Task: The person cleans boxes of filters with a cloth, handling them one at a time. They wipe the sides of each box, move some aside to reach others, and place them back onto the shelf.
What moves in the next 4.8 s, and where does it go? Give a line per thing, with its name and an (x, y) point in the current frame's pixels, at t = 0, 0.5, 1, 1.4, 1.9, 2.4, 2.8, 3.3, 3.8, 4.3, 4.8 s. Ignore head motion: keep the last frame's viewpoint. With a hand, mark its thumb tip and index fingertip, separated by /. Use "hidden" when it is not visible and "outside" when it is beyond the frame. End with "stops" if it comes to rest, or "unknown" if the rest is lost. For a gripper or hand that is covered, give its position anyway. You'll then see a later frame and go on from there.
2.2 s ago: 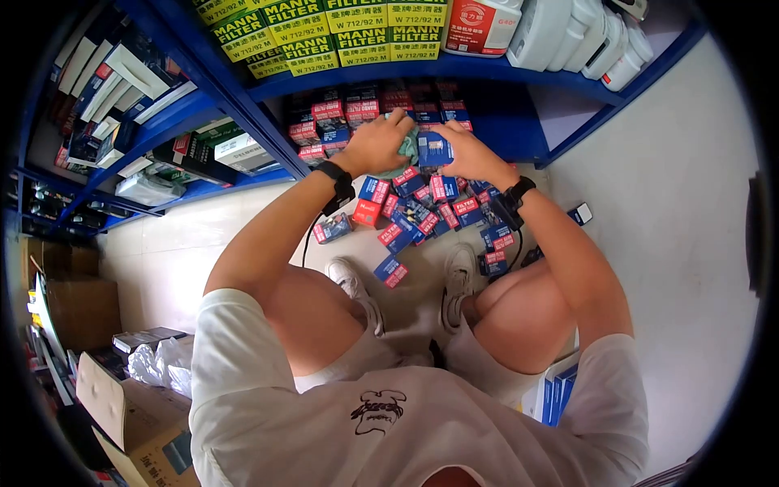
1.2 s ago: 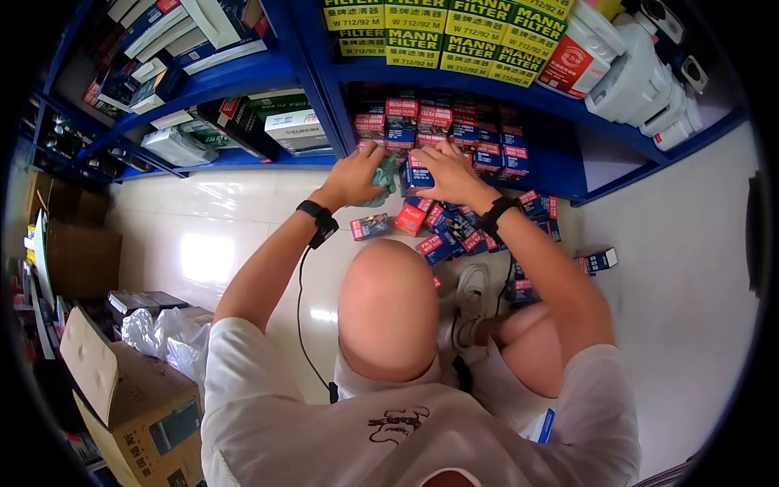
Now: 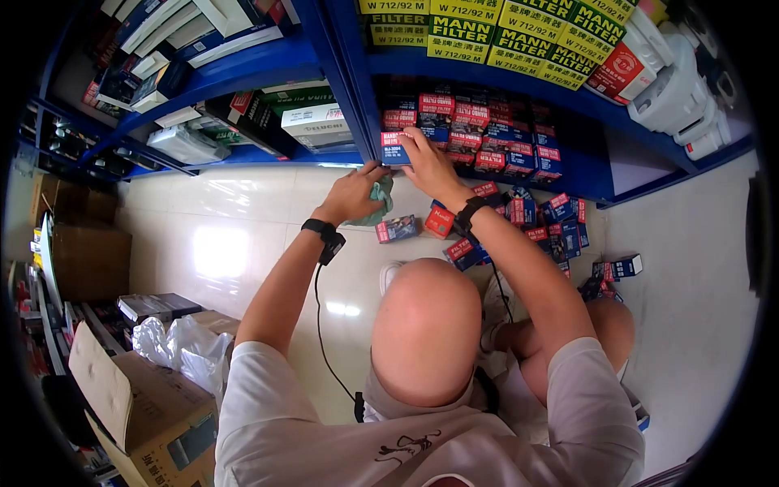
green cleaning cloth: (377, 200) (384, 192) (388, 190) (392, 192) (393, 195) (427, 189) (486, 178) (552, 185) (583, 217) (591, 235) (579, 234)
blue and red filter box: (394, 147) (397, 139) (397, 135) (398, 133) (401, 123) stops
left hand: (378, 201)/(387, 167) (382, 194)/(383, 159) (387, 188)/(386, 153) (390, 188)/(386, 144) (393, 193)/(391, 141) (428, 189)/(430, 150) (483, 183)/(499, 150) (546, 193)/(566, 165) (579, 220)/(598, 199) (586, 238)/(605, 221) (574, 237)/(593, 219)
right hand: (405, 163)/(401, 133) (409, 158)/(411, 134) (410, 151)/(413, 136) (412, 168)/(402, 152) (420, 172)/(407, 149) (488, 159)/(483, 151) (569, 164)/(567, 160) (621, 225)/(623, 223) (622, 278)/(624, 280) (592, 295)/(608, 295) (577, 311)/(602, 294)

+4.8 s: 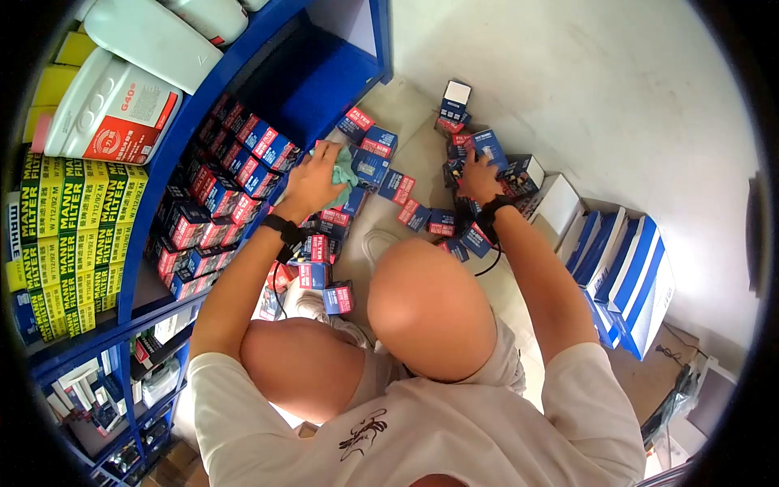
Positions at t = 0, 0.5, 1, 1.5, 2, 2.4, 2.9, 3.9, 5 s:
green cleaning cloth: (343, 173) (358, 173) (324, 171) (286, 197) (274, 204) (277, 204) (282, 205) (323, 179) (327, 175)
small blue and red filter box with picture: (453, 173) (460, 173) (443, 170) (357, 200) (323, 228) (321, 218) (323, 223) hidden hidden
small blue and red filter box: (450, 124) (450, 124) (450, 124) (450, 124) (450, 124) (450, 124) (450, 124) (446, 126) (397, 121)
left hand: (343, 180)/(340, 142) (357, 185)/(357, 146) (326, 178)/(318, 141) (290, 202)/(274, 167) (276, 211)/(260, 180) (280, 209)/(262, 179) (283, 211)/(269, 180) (323, 188)/(317, 153) (328, 186)/(323, 148)
right hand: (459, 190)/(468, 147) (468, 170)/(478, 159) (447, 182)/(458, 162) (387, 197)/(359, 172) (337, 211)/(315, 210) (338, 198)/(320, 197) (338, 208)/(312, 203) (449, 130)/(464, 114) (431, 135)/(432, 118)

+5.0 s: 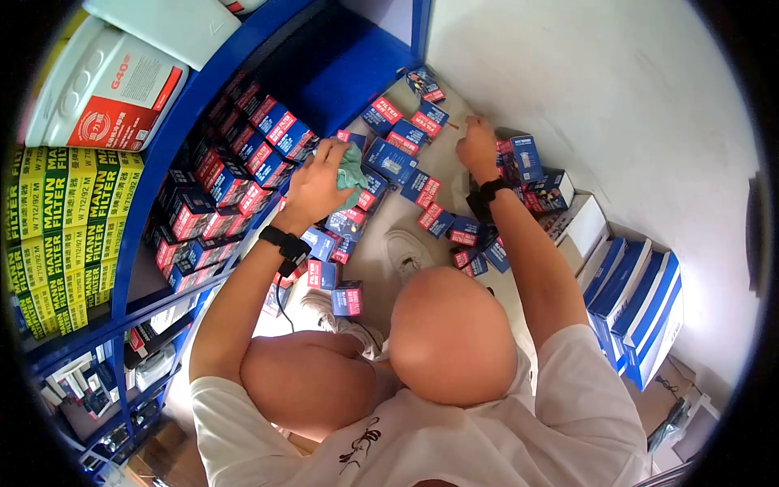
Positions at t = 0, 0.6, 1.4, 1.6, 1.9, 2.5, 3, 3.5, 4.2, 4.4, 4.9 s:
green cleaning cloth: (351, 172) (391, 165) (356, 171) (356, 170) (363, 169) (362, 171) (367, 170) (389, 174) (384, 179) (382, 178) (376, 183)
large blue filter box: (526, 158) (515, 148) (391, 120) stops
small blue and red filter box: (503, 149) (503, 149) (503, 149) (503, 149) (491, 153) (459, 132) stops
small blue and red filter box: hidden (492, 177) (492, 177) (488, 178) (484, 178) (446, 163) (436, 155) stops
small blue and red filter box: hidden (490, 206) (490, 206) (490, 206) (490, 206) (490, 206) (490, 206) (484, 204) (455, 183) stops
small blue and red filter box: hidden hidden (520, 195) (520, 195) (520, 195) (520, 195) (520, 195) (520, 195) (512, 200) (509, 202) (467, 157)
left hand: (350, 184)/(348, 141) (386, 178)/(393, 132) (354, 181)/(353, 141) (355, 180)/(353, 140) (361, 181)/(361, 139) (362, 183)/(363, 140) (364, 184)/(366, 141) (383, 187)/(393, 142) (379, 192)/(385, 150) (378, 193)/(384, 150) (372, 194)/(376, 151)
right hand: (463, 137)/(465, 119) (505, 157)/(527, 147) (397, 127)/(411, 100) (436, 119)/(451, 105) (491, 155)/(511, 144) (450, 159)/(467, 138) (494, 179)/(497, 178) (481, 190)/(488, 190) (496, 181)/(502, 163) (501, 185)/(505, 175) (463, 161)/(458, 157)

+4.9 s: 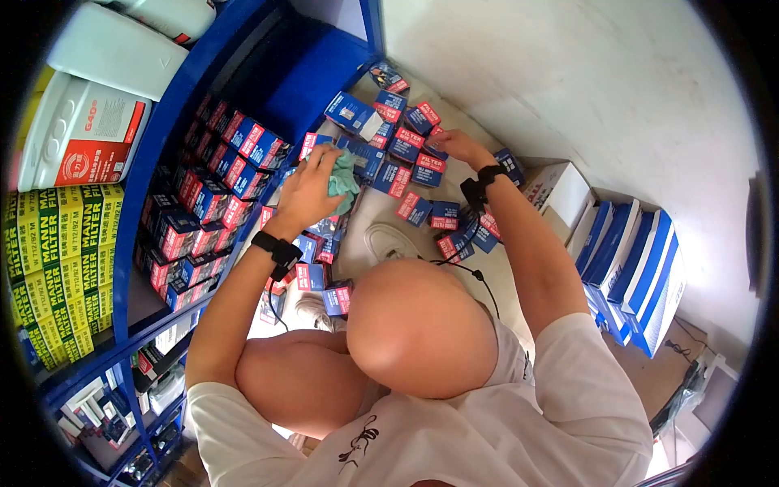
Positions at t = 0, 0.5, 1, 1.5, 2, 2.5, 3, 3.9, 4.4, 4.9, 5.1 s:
green cleaning cloth: (343, 180) (343, 178) (325, 184) (310, 189) (307, 194) (329, 190) (325, 194) (338, 190) (357, 182) stops
large blue filter box with white icons: (508, 167) (515, 166) (492, 164) (439, 134) (408, 130) stops
blue and red Banbo filter box: (484, 230) (484, 230) (484, 230) (484, 230) (484, 230) (481, 230) (477, 228) (396, 180) stops
left hand: (341, 191)/(339, 149) (342, 190)/(341, 149) (324, 196)/(320, 155) (311, 198)/(303, 159) (308, 203)/(301, 165) (328, 198)/(324, 158) (326, 202)/(320, 164) (336, 202)/(334, 162) (357, 194)/(356, 153) stops
right hand: (434, 147)/(429, 144) (484, 157)/(500, 143) (481, 158)/(497, 142) (427, 99)/(456, 106) (435, 153)/(447, 151) (458, 231)/(468, 213) (466, 237)/(468, 219) (391, 147)/(398, 157) (465, 189)/(466, 184) (464, 219)/(461, 212) (462, 221)/(459, 214)

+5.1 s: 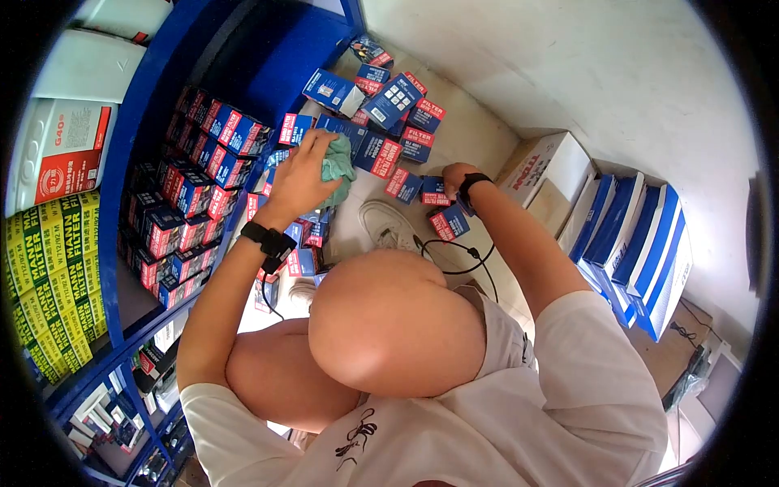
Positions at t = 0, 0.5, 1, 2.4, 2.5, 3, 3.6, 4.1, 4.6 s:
green cleaning cloth: (337, 164) (320, 164) (270, 184) (280, 184) (284, 183) (296, 175) (311, 174) (308, 176) (299, 174)
blue and red Banbo filter box: (464, 200) (463, 169) (385, 147) (329, 126) stops
blue and red filter box: (435, 191) (435, 191) (435, 191) (435, 191) (435, 191) (435, 191) (435, 191) (437, 190) (452, 163)
left hand: (334, 177)/(334, 135) (320, 173)/(312, 132) (272, 182)/(254, 148) (281, 185)/(266, 153) (284, 186)/(270, 153) (296, 176)/(284, 143) (310, 176)/(300, 141) (308, 178)/(297, 143) (298, 176)/(287, 141)
right hand: (456, 196)/(452, 188) (446, 157)/(453, 143) (356, 142)/(374, 124) (312, 117)/(317, 102) (314, 121)/(319, 103) (376, 92)/(382, 78) (428, 161)/(434, 155) (416, 168)/(424, 161) (424, 144)/(440, 129)

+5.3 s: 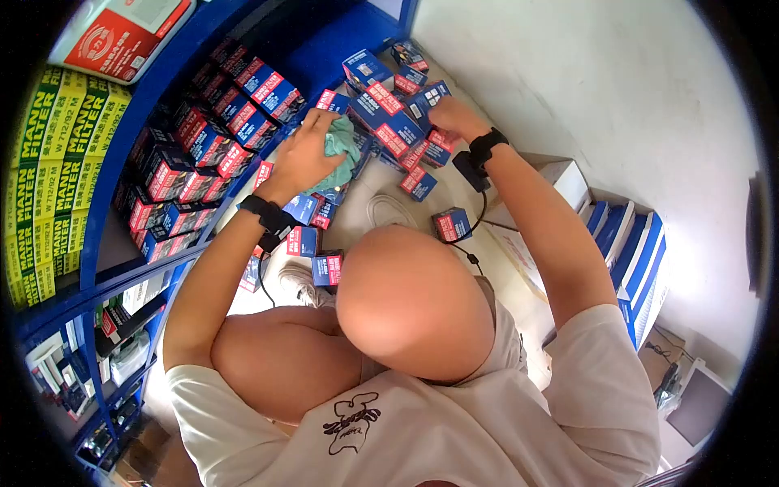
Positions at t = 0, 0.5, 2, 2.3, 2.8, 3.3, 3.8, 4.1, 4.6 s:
green cleaning cloth: (341, 149) (375, 143) (338, 149) (314, 153) (262, 179) (262, 195) (249, 191) (253, 186) (239, 185)
blue and red Banbo filter box: (452, 225) (452, 225) (467, 179) (457, 142) (373, 106) (289, 139) (252, 148) (262, 150) (246, 150)
left hand: (343, 151)/(338, 115) (369, 155)/(382, 115) (340, 153)/(343, 113) (312, 159)/(311, 116) (262, 188)/(255, 142) (262, 200)/(245, 160) (249, 185)/(224, 153) (253, 189)/(231, 156) (246, 194)/(220, 162)
right hand: (423, 112)/(431, 121) (453, 172)/(454, 167) (449, 159)/(460, 153) (440, 113)/(447, 116) (349, 80)/(372, 76) (273, 118)/(279, 111) (257, 156)/(250, 110) (278, 168)/(257, 117) (264, 166)/(229, 129)

